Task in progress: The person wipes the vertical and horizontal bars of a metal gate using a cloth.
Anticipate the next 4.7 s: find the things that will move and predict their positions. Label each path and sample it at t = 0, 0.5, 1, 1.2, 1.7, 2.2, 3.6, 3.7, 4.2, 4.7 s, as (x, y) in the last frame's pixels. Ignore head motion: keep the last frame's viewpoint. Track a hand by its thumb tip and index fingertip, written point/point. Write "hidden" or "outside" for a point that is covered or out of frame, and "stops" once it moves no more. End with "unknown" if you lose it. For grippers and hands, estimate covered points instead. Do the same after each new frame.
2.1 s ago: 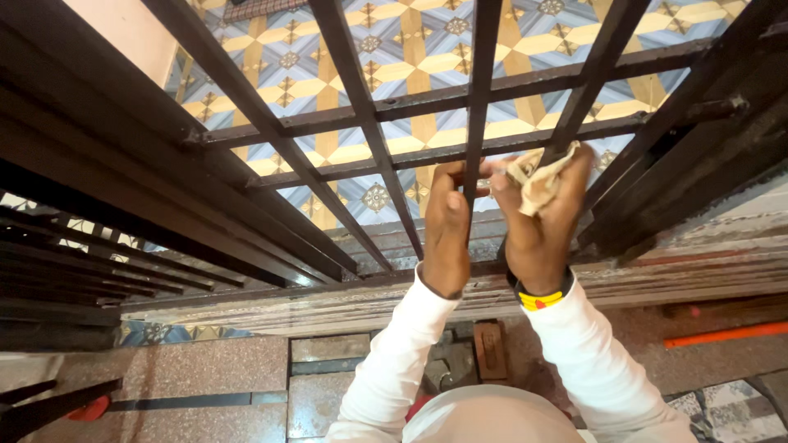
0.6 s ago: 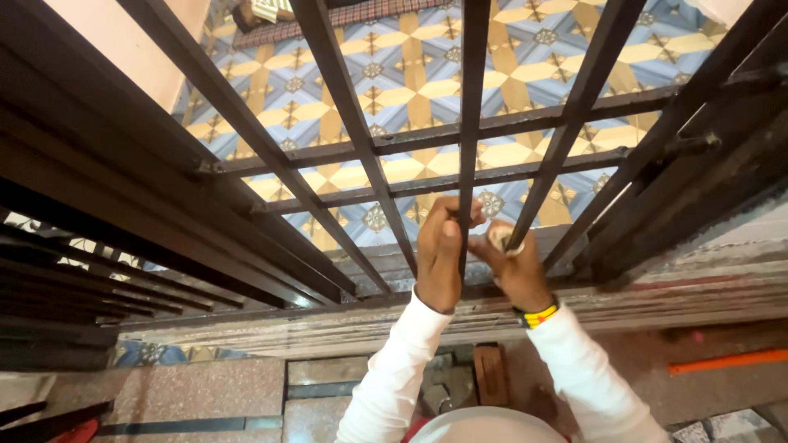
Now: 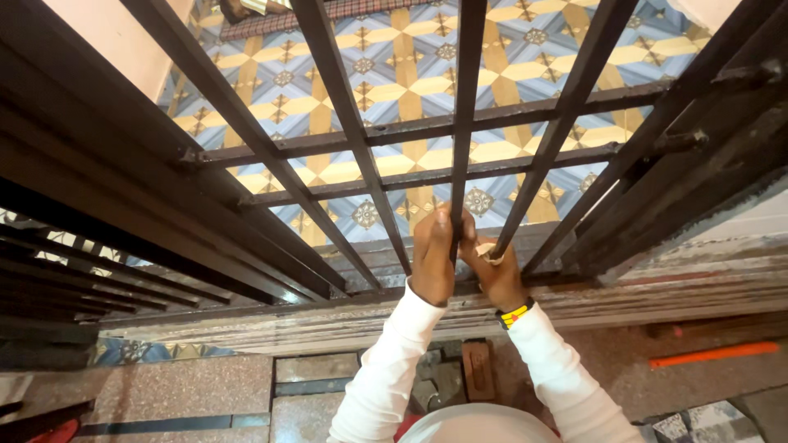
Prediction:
cream cleaning cloth: (491, 253) (522, 221) (500, 253) (523, 211) (492, 250) (518, 234) (529, 212) (524, 216) (503, 279) (607, 274)
left hand: (435, 212)/(468, 232) (434, 230)/(463, 247) (415, 235)/(460, 246) (419, 235)/(463, 244) (411, 235)/(462, 243) (415, 241)/(467, 242) (418, 243)/(463, 245) stops
right hand: (463, 247)/(466, 259) (495, 214)/(501, 233) (476, 245)/(476, 247) (489, 211)/(504, 227) (473, 244)/(476, 253) (480, 235)/(500, 228) (496, 210)/(507, 203) (490, 222)/(498, 216) (498, 277)/(491, 255) (647, 273)/(613, 231)

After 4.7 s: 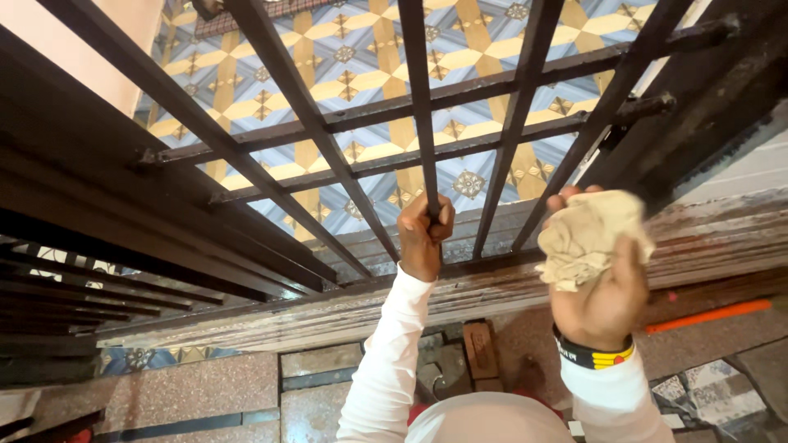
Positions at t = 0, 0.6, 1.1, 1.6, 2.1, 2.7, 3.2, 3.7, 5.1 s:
cream cleaning cloth: (591, 236) (564, 178) (532, 217) (536, 260) (497, 275) (510, 273) (480, 292) (469, 289) (475, 287)
left hand: (401, 221)/(444, 218) (402, 219)/(442, 220) (408, 215)/(442, 218) (502, 290)/(456, 250) (469, 272)/(469, 262) (452, 277)/(464, 278) (429, 280)/(468, 262) (455, 290)/(453, 243) (443, 289)/(451, 284)
right hand: (630, 232)/(595, 193) (523, 176)/(537, 172) (513, 219)/(524, 210) (551, 260)/(548, 233) (533, 262)/(517, 238) (558, 250)/(534, 231) (508, 302)/(475, 281) (484, 328)/(463, 309) (501, 280)/(494, 250)

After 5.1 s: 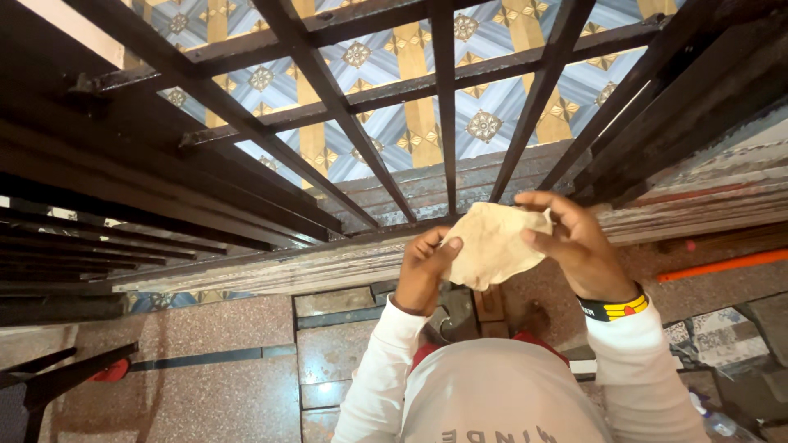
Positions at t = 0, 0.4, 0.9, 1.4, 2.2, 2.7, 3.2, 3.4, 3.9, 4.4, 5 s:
cream cleaning cloth: (495, 242) (490, 274) (497, 240) (477, 227) (642, 194) (628, 97) (552, 179) (572, 165) (600, 142) (625, 79) (581, 137)
left hand: (459, 244)/(468, 238) (481, 261)/(489, 256) (476, 236)/(481, 243) (469, 240)/(476, 215) (476, 247)/(473, 227) (455, 221)/(434, 190) (452, 160)/(463, 173) (462, 158)/(469, 167) (468, 164)/(476, 171) (444, 161)/(462, 163) (451, 163)/(464, 171)
right hand: (526, 236)/(519, 202) (507, 255)/(494, 237) (496, 242)/(499, 219) (507, 262)/(503, 213) (651, 219)/(673, 164) (684, 93)/(625, 66) (556, 172)/(544, 162) (551, 163)/(559, 148) (554, 149)/(579, 143) (676, 100)/outside (588, 140)/(572, 120)

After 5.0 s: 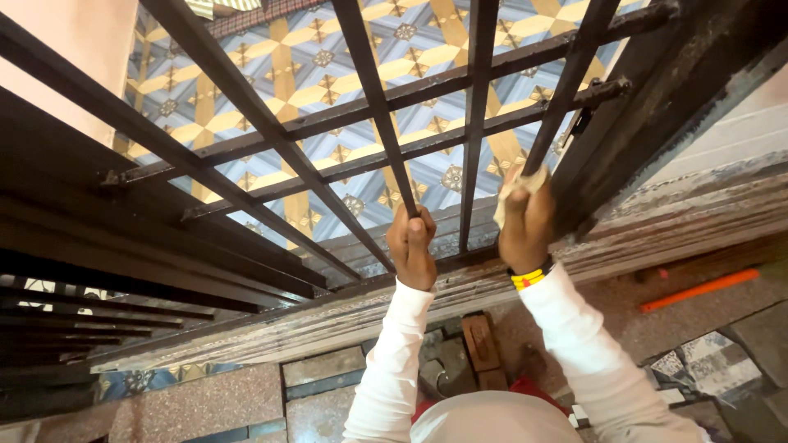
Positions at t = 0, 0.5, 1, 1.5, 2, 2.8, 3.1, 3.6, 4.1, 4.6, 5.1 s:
cream cleaning cloth: (517, 191) (533, 147) (508, 227) (532, 173) (524, 188) (579, 227) (578, 142) hidden hidden hidden hidden
left hand: (412, 222)/(427, 227) (413, 218)/(428, 223) (416, 219)/(432, 220) (417, 218)/(433, 221) (416, 221)/(431, 222) (421, 220)/(434, 222) (420, 218)/(433, 224) (420, 223)/(434, 228) (421, 220)/(434, 229) (425, 220)/(432, 230) (434, 235)/(434, 244)
right hand: (520, 194)/(509, 177) (537, 158)/(517, 151) (505, 226)/(498, 223) (518, 173)/(515, 172) (512, 176)/(512, 176) (595, 245)/(597, 209) (588, 173)/(639, 126) (577, 230)/(567, 219) (507, 236)/(515, 209) (488, 227)/(494, 223) (484, 228)/(490, 224)

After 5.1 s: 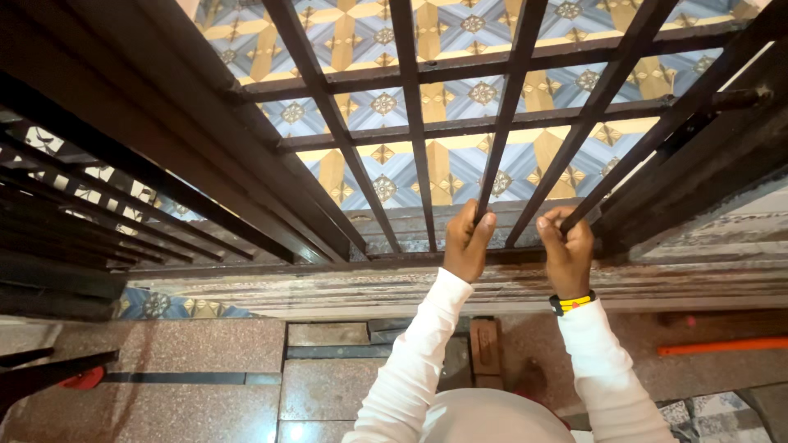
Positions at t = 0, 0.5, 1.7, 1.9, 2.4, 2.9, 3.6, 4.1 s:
left hand: (491, 217)/(487, 227) (490, 224)/(485, 235) (521, 179)/(494, 197) (522, 183)/(491, 199) stops
right hand: (541, 222)/(547, 219) (540, 219)/(547, 217) (544, 199)/(570, 218) (580, 150)/(618, 176) (561, 178)/(590, 200) (547, 200)/(576, 221) (532, 220)/(560, 237) (575, 158)/(606, 187)

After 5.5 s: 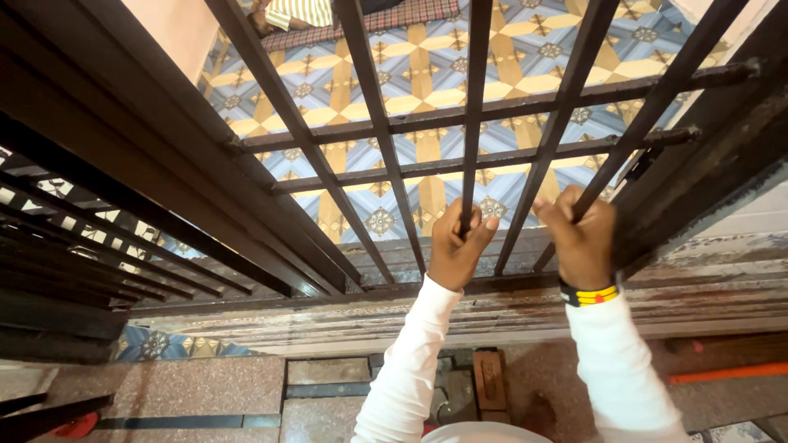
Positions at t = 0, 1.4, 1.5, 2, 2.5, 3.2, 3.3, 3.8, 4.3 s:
left hand: (494, 219)/(478, 228) (456, 254)/(470, 269) stops
right hand: (540, 204)/(569, 230) (521, 242)/(545, 260) (531, 223)/(557, 242) (540, 219)/(562, 236) (538, 214)/(565, 233) (517, 247)/(542, 261) (523, 237)/(549, 251) (522, 237)/(544, 253) (536, 205)/(563, 224)

